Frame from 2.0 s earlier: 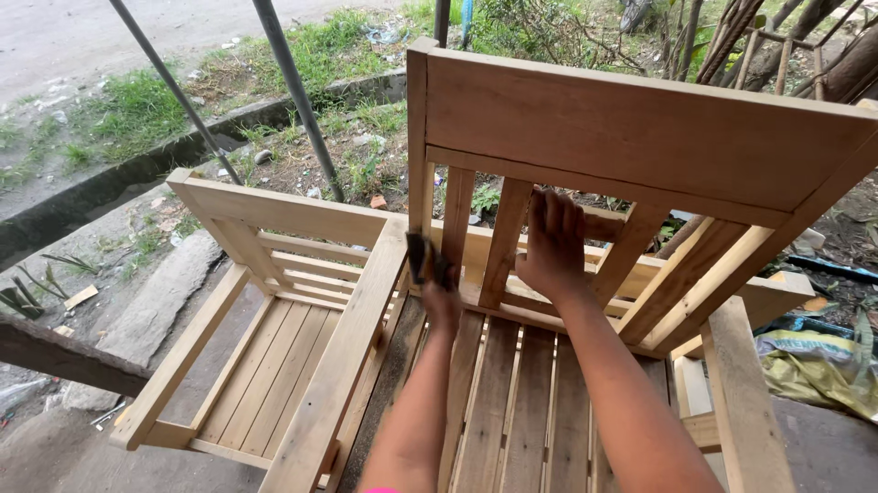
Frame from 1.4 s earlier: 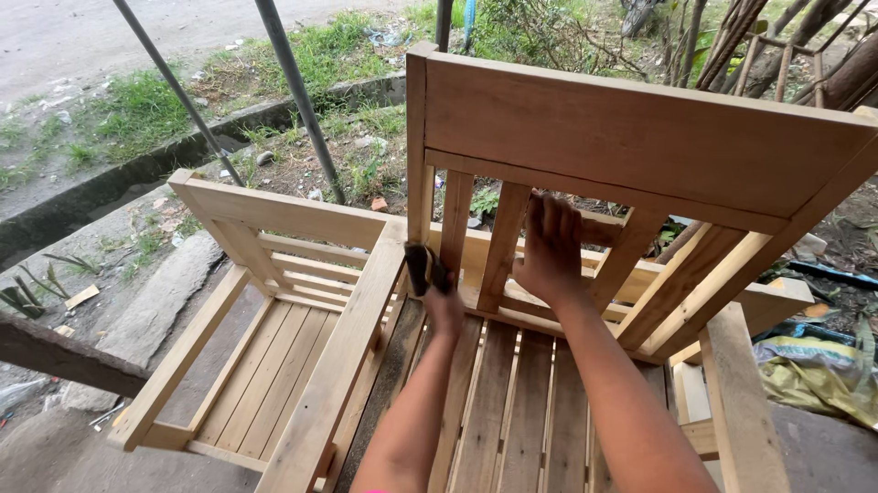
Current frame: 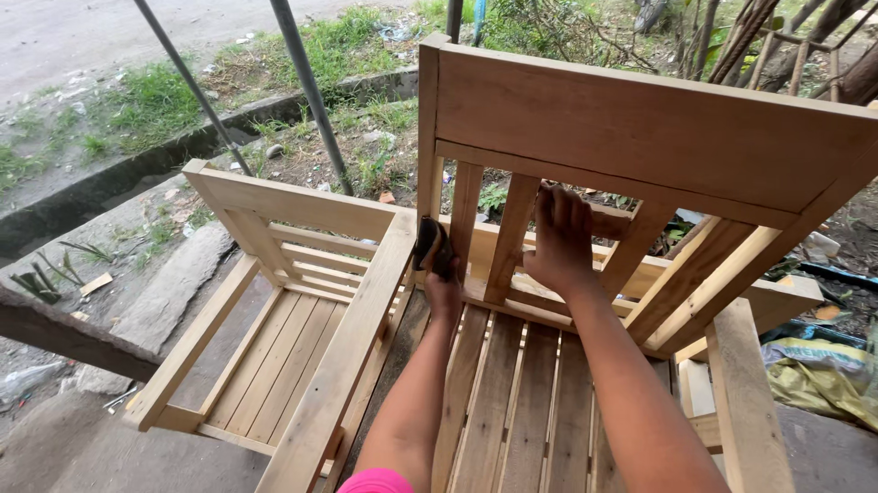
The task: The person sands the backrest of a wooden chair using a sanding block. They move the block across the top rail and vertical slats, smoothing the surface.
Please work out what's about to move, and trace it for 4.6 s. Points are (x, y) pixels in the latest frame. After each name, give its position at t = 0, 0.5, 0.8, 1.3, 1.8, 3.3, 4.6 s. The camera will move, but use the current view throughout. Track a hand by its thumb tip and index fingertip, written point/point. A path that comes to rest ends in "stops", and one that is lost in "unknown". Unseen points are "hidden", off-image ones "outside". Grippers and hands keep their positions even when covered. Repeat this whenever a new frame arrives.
black sandpaper sheet: (431, 245) (427, 270) (442, 261) (438, 275) (433, 217) (428, 206) (518, 127)
left hand: (457, 250)/(455, 244) (453, 273)/(447, 264) (466, 267)/(460, 265) (465, 274)/(456, 266) (466, 227)/(454, 215) (458, 207)/(456, 208) (537, 180)/(526, 175)
right hand: (539, 245)/(541, 192) (541, 245)/(542, 190) (535, 244)/(542, 190) (539, 248)/(544, 190) (535, 249)/(542, 191) (535, 244)/(538, 189) (565, 251)/(562, 193)

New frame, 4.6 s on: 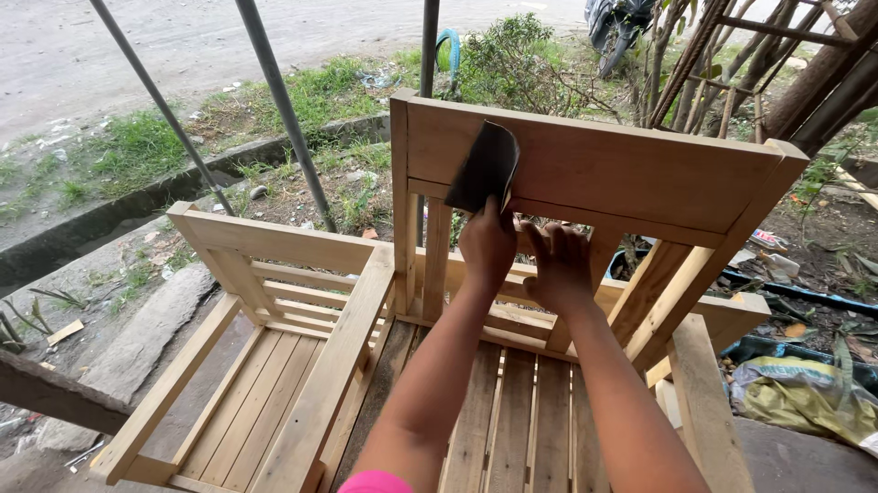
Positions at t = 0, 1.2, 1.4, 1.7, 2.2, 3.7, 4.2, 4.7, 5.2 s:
black sandpaper sheet: (486, 168) (449, 278) (453, 270) (449, 269) (448, 270) (465, 258) (472, 239) (470, 288) (473, 205)
left hand: (505, 215)/(496, 211) (473, 298)/(468, 301) (475, 288)/(468, 281) (462, 286)/(447, 263) (436, 280)/(444, 273) (494, 282)/(490, 254) (508, 258)/(496, 233) (501, 290)/(491, 267) (519, 231)/(500, 201)
right hand: (535, 279)/(528, 226) (520, 280)/(508, 228) (519, 279)/(506, 228) (521, 280)/(508, 229) (525, 281)/(517, 226) (548, 279)/(537, 224) stops

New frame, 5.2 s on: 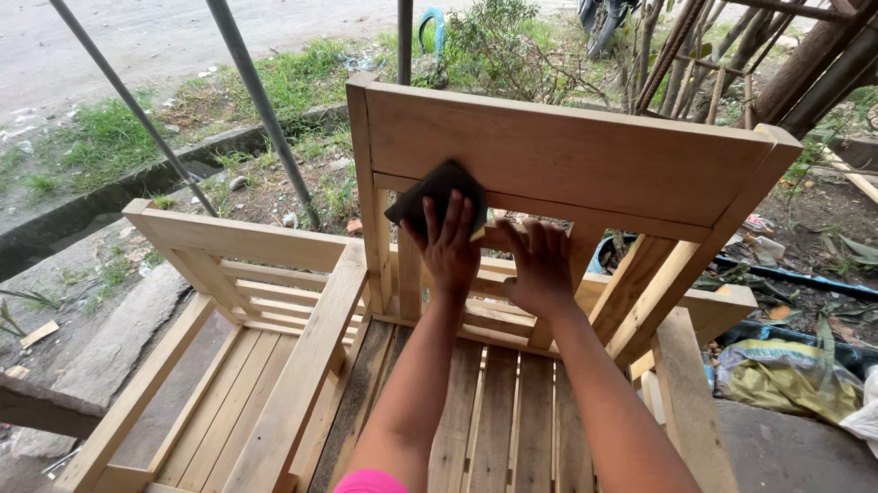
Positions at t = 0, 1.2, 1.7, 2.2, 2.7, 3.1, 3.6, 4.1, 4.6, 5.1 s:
black sandpaper sheet: (439, 201) (445, 249) (447, 226) (441, 232) (441, 279) (450, 266) (450, 271) (462, 271) (449, 283) (454, 271)
left hand: (486, 226)/(465, 196) (470, 253)/(482, 226) (469, 261)/(475, 236) (466, 269)/(467, 241) (464, 292)/(473, 266) (470, 277)/(481, 254) (458, 292)/(477, 267) (470, 289)/(486, 263) (450, 304)/(473, 280) (462, 296)/(482, 269)

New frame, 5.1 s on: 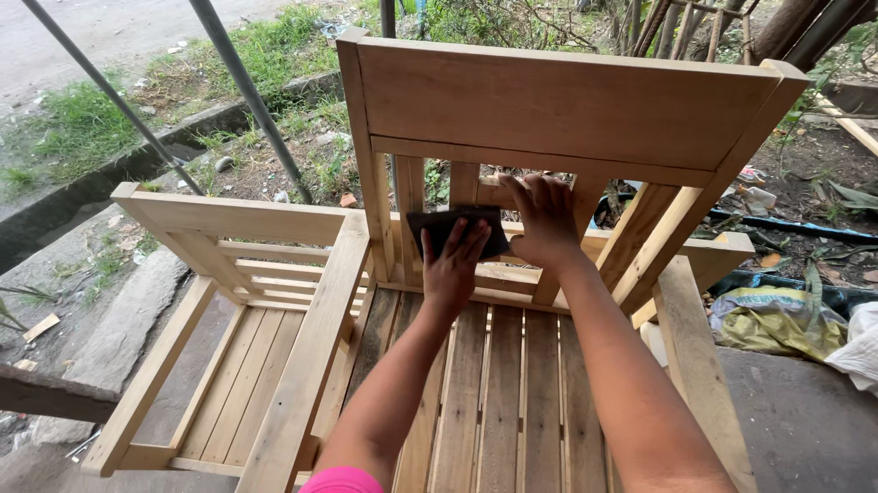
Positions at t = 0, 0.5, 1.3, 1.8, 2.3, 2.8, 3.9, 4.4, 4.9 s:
black sandpaper sheet: (457, 234) (443, 228) (439, 256) (443, 255) (450, 223) (454, 243) (446, 226) (444, 249) (445, 267)
left hand: (466, 259)/(485, 230) (459, 251)/(470, 226) (444, 267)/(442, 264) (464, 262)/(456, 256) (467, 249)/(462, 253) (478, 252)/(473, 254) (465, 256)/(460, 260) stops
right hand: (521, 236)/(505, 181) (520, 236)/(507, 177) (509, 321)/(499, 280) (513, 313)/(500, 273) (515, 321)/(500, 277) (516, 313)/(500, 274) (523, 319)/(506, 276) stops

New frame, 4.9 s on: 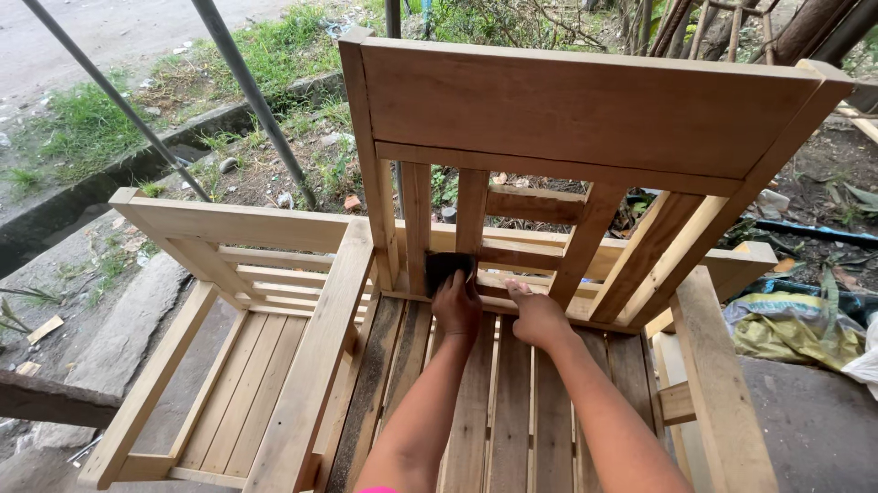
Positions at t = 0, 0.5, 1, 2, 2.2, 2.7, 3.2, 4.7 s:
black sandpaper sheet: (449, 274) (454, 250) (451, 235) (486, 265) (500, 272) (514, 272) (451, 256) (473, 263)
left hand: (473, 264)/(468, 267) (480, 249)/(476, 258) (475, 241)/(468, 242) (518, 268)/(498, 241) (515, 283)/(525, 257) (514, 289)/(538, 265) (452, 272)/(483, 260) (479, 285)/(506, 265)
right hand: (530, 322)/(510, 280) (526, 320)/(508, 279) (530, 321)/(509, 279) (576, 260)/(582, 236) (585, 251)/(578, 249) (585, 252)/(573, 250) (587, 252)/(576, 250) (594, 253)/(580, 252)

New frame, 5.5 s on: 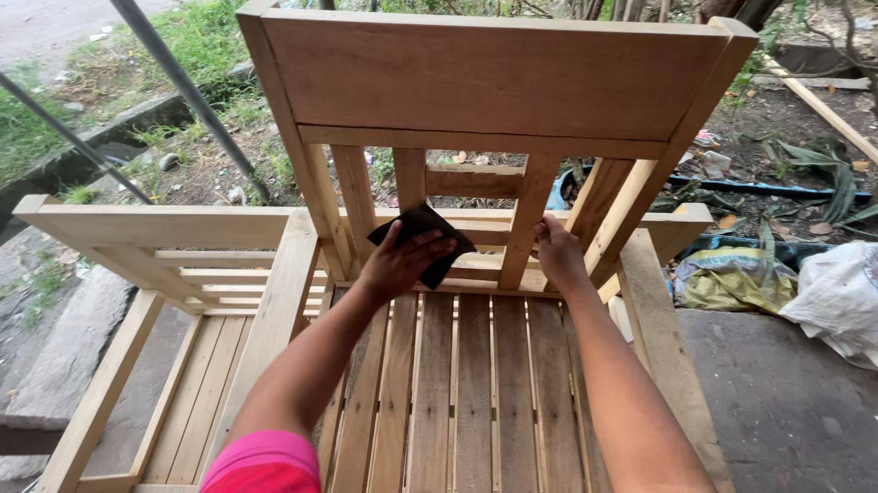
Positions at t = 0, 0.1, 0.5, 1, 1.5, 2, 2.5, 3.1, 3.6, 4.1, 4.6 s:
black sandpaper sheet: (423, 244) (447, 247) (439, 251) (436, 253) (475, 281) (471, 286) (466, 284) (440, 292) (427, 289) (483, 314) (570, 296)
left hand: (429, 261)/(454, 241) (453, 265)/(477, 243) (445, 269)/(468, 247) (437, 271)/(464, 251) (470, 296)/(499, 282) (458, 307)/(486, 287) (460, 302)/(489, 288) (436, 302)/(463, 288) (416, 298)/(442, 285) (478, 339)/(502, 320) (507, 274)/(498, 253)
right hand: (538, 224)/(533, 220) (539, 224)/(533, 221) (539, 225)/(534, 221) (541, 223)/(535, 222) (522, 275)/(526, 263) (522, 289)/(526, 264) (518, 297)/(522, 260) (522, 309)/(525, 269) (525, 310)/(520, 268) (549, 311)/(534, 290) (572, 299)/(575, 290)

